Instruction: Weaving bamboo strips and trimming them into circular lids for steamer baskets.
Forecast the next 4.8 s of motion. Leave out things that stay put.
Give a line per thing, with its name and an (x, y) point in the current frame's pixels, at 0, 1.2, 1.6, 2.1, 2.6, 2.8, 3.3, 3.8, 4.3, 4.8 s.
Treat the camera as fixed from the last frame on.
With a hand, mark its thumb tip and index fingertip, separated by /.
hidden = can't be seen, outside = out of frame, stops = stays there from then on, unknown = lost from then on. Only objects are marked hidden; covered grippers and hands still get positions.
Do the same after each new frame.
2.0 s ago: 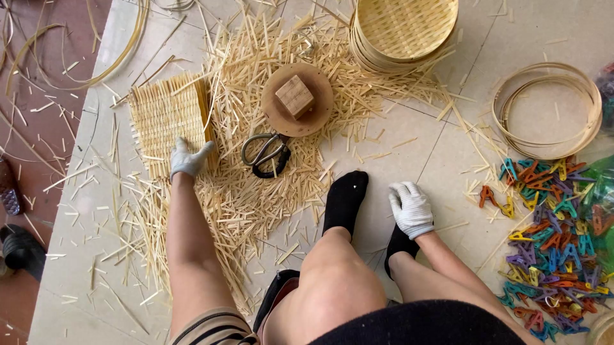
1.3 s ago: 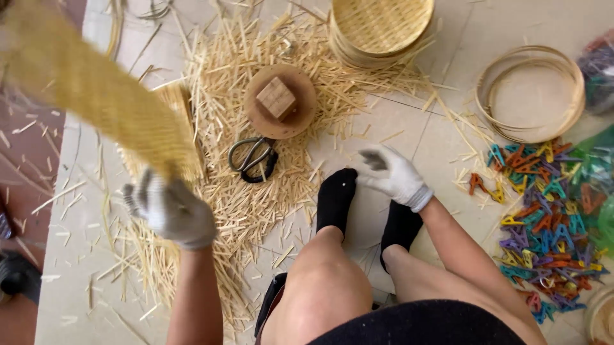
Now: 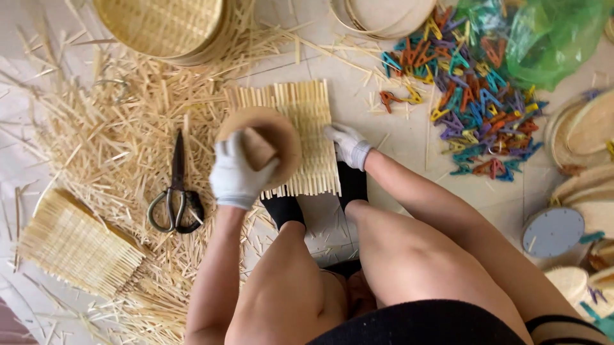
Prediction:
woven bamboo mat: (291, 137) (283, 135) (286, 136) (278, 138) (276, 144) stops
round wooden mold with block handle: (259, 147) (292, 137) (294, 137) (286, 143) (283, 148) stops
bunch of loose bamboo strips: hidden hidden hidden hidden (228, 171) (224, 189) (122, 208) (138, 183) (177, 189) (117, 195)
left hand: (275, 163)/(236, 129) (300, 156)/(278, 121) (299, 156)/(279, 120) (217, 178)/(213, 177) (239, 201)/(237, 205) (223, 202)/(222, 201) (130, 223)/(130, 222) (165, 219)/(162, 218) (242, 203)/(243, 203) (130, 208)/(125, 208)
right hand: (324, 131)/(319, 127) (325, 124)/(322, 132) (328, 115)/(315, 120) (307, 141)/(300, 134) (307, 142)/(299, 137) (307, 143)/(299, 136) (310, 141)/(301, 132) (309, 143)/(301, 135) stops

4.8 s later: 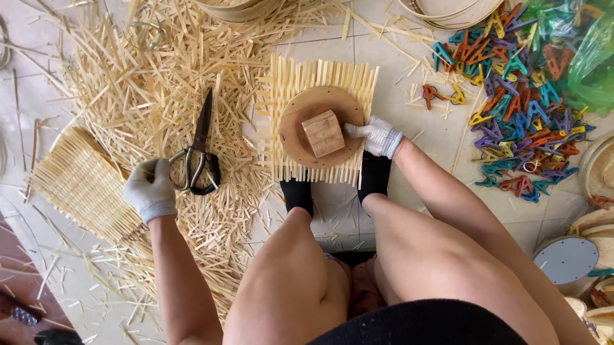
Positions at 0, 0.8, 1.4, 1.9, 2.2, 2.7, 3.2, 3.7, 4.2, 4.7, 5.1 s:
woven bamboo mat: (319, 120) (317, 121) (316, 124) (315, 121) (323, 129) (331, 110) (320, 111) (334, 102) (333, 110) stops
bunch of loose bamboo strips: (155, 144) (225, 158) (141, 196) hidden hidden hidden hidden hidden hidden hidden hidden
left hand: (166, 159)/(161, 158) (274, 173)/(273, 174) (141, 198)/(152, 204) (191, 262)/(173, 261) (264, 115)/(245, 97) outside/(13, 130) (253, 114)/(242, 83) (320, 132)/(328, 107) (318, 100)/(307, 61) stops
right hand: (347, 128)/(339, 118) (347, 129)/(338, 118) (346, 130)/(338, 116) (345, 127)/(336, 117) (348, 139)/(340, 124) (357, 127)/(348, 112) (345, 124)/(321, 120) (370, 130)/(346, 126) (358, 113)/(357, 51) (357, 113)/(351, 59) (359, 110)/(352, 62)

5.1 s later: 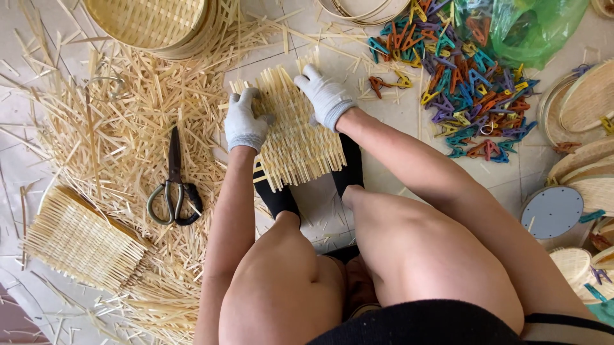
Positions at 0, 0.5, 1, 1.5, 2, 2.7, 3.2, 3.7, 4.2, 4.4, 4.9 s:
woven bamboo mat: (289, 126) (283, 116) (276, 116) (277, 114) (278, 115) (273, 110) (284, 128) (284, 125) (281, 116) (280, 124) (279, 125)
left hand: (271, 121)/(257, 94) (273, 157)/(278, 126) (275, 173)/(279, 127) (287, 178)/(279, 132) (283, 173)/(281, 134) (301, 173)/(296, 137) (307, 174)/(299, 141) (306, 174)/(298, 138) (264, 138)/(250, 128) (263, 142)/(239, 139) (262, 139)/(246, 139)
right hand: (316, 122)/(298, 82) (313, 126)/(300, 110) (318, 162)/(300, 110) (319, 162)/(300, 109) (318, 160)/(300, 111) (306, 147)/(299, 119) (268, 123)/(255, 89) (262, 122)/(268, 99) (307, 117)/(324, 100) (306, 124)/(325, 107) (310, 120)/(328, 108)

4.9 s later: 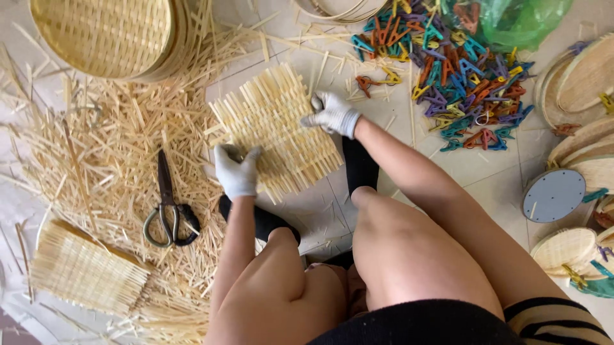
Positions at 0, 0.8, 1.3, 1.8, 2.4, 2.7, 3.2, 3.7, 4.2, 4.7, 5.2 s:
woven bamboo mat: (274, 131) (272, 124) (272, 128) (272, 128) (272, 128) (272, 128) (272, 128) (273, 126) (276, 130) (280, 143) (283, 148)
thin bamboo hoop: hidden outside (281, 42) (271, 118) (266, 129) (277, 139) (276, 130) (276, 127) (279, 133) (285, 149) (285, 154)
left hand: (258, 146)/(242, 148) (259, 148)/(264, 136) (245, 136)/(237, 122) (223, 154)/(213, 133) (234, 159)/(205, 137) (236, 154)/(231, 156) (240, 145)/(227, 132) (241, 147)/(228, 132) (245, 152)/(230, 134) (253, 166)/(241, 148) (255, 171)/(243, 156)
right hand: (303, 123)/(320, 108) (352, 0)/(354, 3) (346, 71)/(335, 90) (317, 112)/(309, 132) (316, 124)/(307, 116) (319, 118)/(314, 108) (308, 106)/(303, 93) (307, 109)/(304, 94) (308, 112)/(302, 90) (314, 127)/(310, 109) (315, 134)/(310, 121)

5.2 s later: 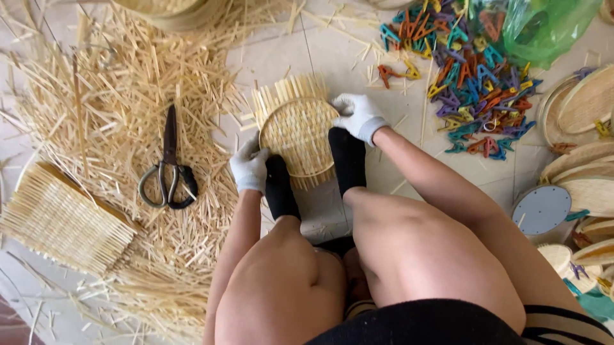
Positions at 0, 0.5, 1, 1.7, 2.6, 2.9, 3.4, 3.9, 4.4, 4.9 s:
woven bamboo mat: (297, 131) (301, 137) (306, 133) (305, 145) (301, 141) (300, 141) (303, 145) (304, 150) (306, 141) (307, 124)
thin bamboo hoop: (301, 136) (308, 142) (307, 129) (304, 140) (299, 135) (302, 139) (303, 140) (303, 146) (304, 140) (312, 125)
left hand: (268, 148)/(258, 132) (270, 146)/(265, 138) (285, 98)/(294, 85) (285, 103)/(290, 98) (281, 98)/(283, 96) (267, 129)/(267, 118) (266, 128)/(263, 118) (261, 137)/(252, 125) (317, 173)/(318, 189) (277, 133)/(277, 140)
right hand: (335, 122)/(332, 108) (327, 112)/(328, 102) (314, 92)/(309, 90) (302, 103)/(300, 95) (289, 86)/(295, 94) (289, 95)/(289, 86) (263, 111)/(272, 110) (266, 115)/(271, 105) (248, 136)/(276, 133) (307, 74)/(314, 89)

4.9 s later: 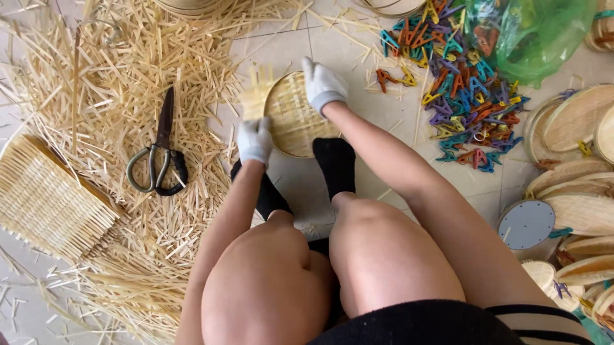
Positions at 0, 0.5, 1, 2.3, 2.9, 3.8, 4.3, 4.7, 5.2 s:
woven bamboo mat: (299, 113) (299, 134) (292, 126) (293, 138) (301, 138) (300, 110) (293, 97) (310, 96) (312, 96)
round wooden mold with block handle: hidden hidden hidden hidden hidden hidden (300, 81) (316, 79) (313, 79)
thin bamboo hoop: (304, 113) (300, 137) (293, 125) (293, 137) (301, 138) (299, 108) (291, 96) (308, 94) (310, 94)
left hand: (269, 118)/(267, 126) (280, 109)/(277, 109) (269, 94)/(271, 87) (259, 116)/(262, 119) (265, 135)/(267, 123) (301, 114)/(294, 87) (278, 110)/(275, 96) (301, 108)/(300, 95) (300, 107)/(303, 96)
right hand: (303, 60)/(309, 77) (310, 98)/(312, 80) (291, 88)/(283, 86) (275, 86)/(287, 95) (332, 109)/(337, 103) (299, 130)/(298, 80) (327, 109)/(331, 87) (335, 99)/(333, 84) (334, 97)/(333, 88)

